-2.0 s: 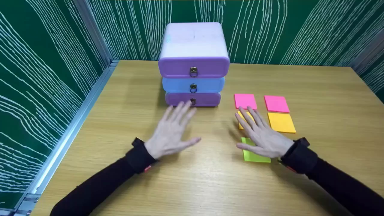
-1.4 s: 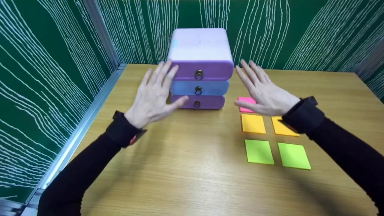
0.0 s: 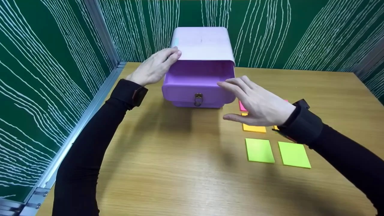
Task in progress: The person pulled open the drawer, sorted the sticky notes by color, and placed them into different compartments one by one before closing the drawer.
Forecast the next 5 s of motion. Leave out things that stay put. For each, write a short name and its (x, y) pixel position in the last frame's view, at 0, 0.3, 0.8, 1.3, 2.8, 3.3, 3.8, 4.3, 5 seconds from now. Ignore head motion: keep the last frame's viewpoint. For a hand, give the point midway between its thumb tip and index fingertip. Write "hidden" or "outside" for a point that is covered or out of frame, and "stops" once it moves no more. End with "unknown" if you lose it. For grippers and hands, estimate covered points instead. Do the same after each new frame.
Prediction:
green sticky note pad: (260, 151) (260, 151) (260, 151) (263, 145) (193, 82) stops
green sticky note pad: (295, 155) (295, 155) (295, 155) (295, 155) (295, 155) (295, 155) (290, 145) (250, 79) (201, 74)
right hand: (230, 100) (241, 111) (259, 156) (268, 146) (270, 95) (295, 161) (298, 151) (262, 86) (209, 78)

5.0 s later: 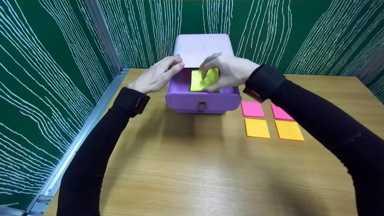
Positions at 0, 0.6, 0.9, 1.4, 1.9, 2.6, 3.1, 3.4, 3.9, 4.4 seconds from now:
purple drawer with ring pull: (203, 97) (203, 97) (203, 97) (203, 97) (203, 97) (205, 93) (204, 74) stops
green sticky note pad: (204, 80) (212, 87) (212, 87) (212, 87) (212, 87) (212, 87) hidden hidden hidden hidden
left hand: (190, 62) (191, 62) (190, 63) (191, 62) (190, 62) (189, 62) (190, 62) (190, 62) (180, 67) (180, 81)
right hand: (212, 84) (237, 78) (253, 88) (243, 138) (236, 134) (225, 123) (221, 100) (219, 108) (214, 119) (208, 117)

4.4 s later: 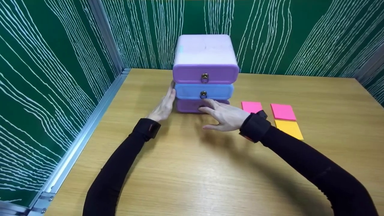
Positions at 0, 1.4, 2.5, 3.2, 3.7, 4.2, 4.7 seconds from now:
blue drawer with ring pull: (204, 92) (204, 107) (205, 111) stops
orange sticky note pad: (252, 127) (252, 127) (252, 128) (255, 135) (256, 138) (259, 117) (217, 104)
right hand: (209, 116) (208, 139) (261, 134) (264, 136) (268, 137) (271, 119) (230, 105)

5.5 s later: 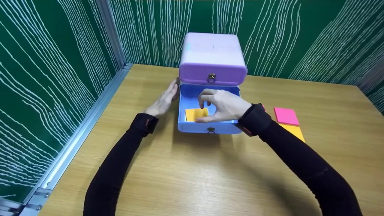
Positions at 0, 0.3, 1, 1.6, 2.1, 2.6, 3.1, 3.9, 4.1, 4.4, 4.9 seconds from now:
orange sticky note pad: (293, 132) (293, 132) (293, 132) (293, 144) (284, 142) (261, 108) (227, 105) (223, 115) stops
right hand: (208, 114) (236, 114) (301, 141) (293, 148) (289, 142) (270, 108) (236, 105) (238, 109) (237, 117) (227, 145) (226, 149)

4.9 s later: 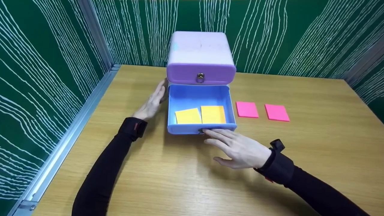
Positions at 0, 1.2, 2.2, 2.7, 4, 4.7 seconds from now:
blue drawer with ring pull: (200, 112) (200, 100) (199, 92) stops
purple drawer with ring pull: hidden (195, 108) (195, 108) (195, 108) (195, 116) (193, 126)
right hand: (218, 149) (211, 123) (223, 120) (232, 120) (228, 133) (230, 155)

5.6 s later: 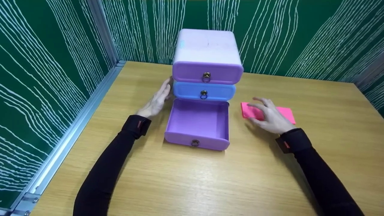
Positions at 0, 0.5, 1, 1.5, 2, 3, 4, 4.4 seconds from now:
pink sticky note pad: (251, 111) (250, 116) (252, 123) (250, 119) (248, 123) (211, 114) (186, 122) (187, 127)
right hand: (256, 112) (257, 122) (258, 125) (259, 123) (254, 124) (218, 116) (196, 124) (224, 116)

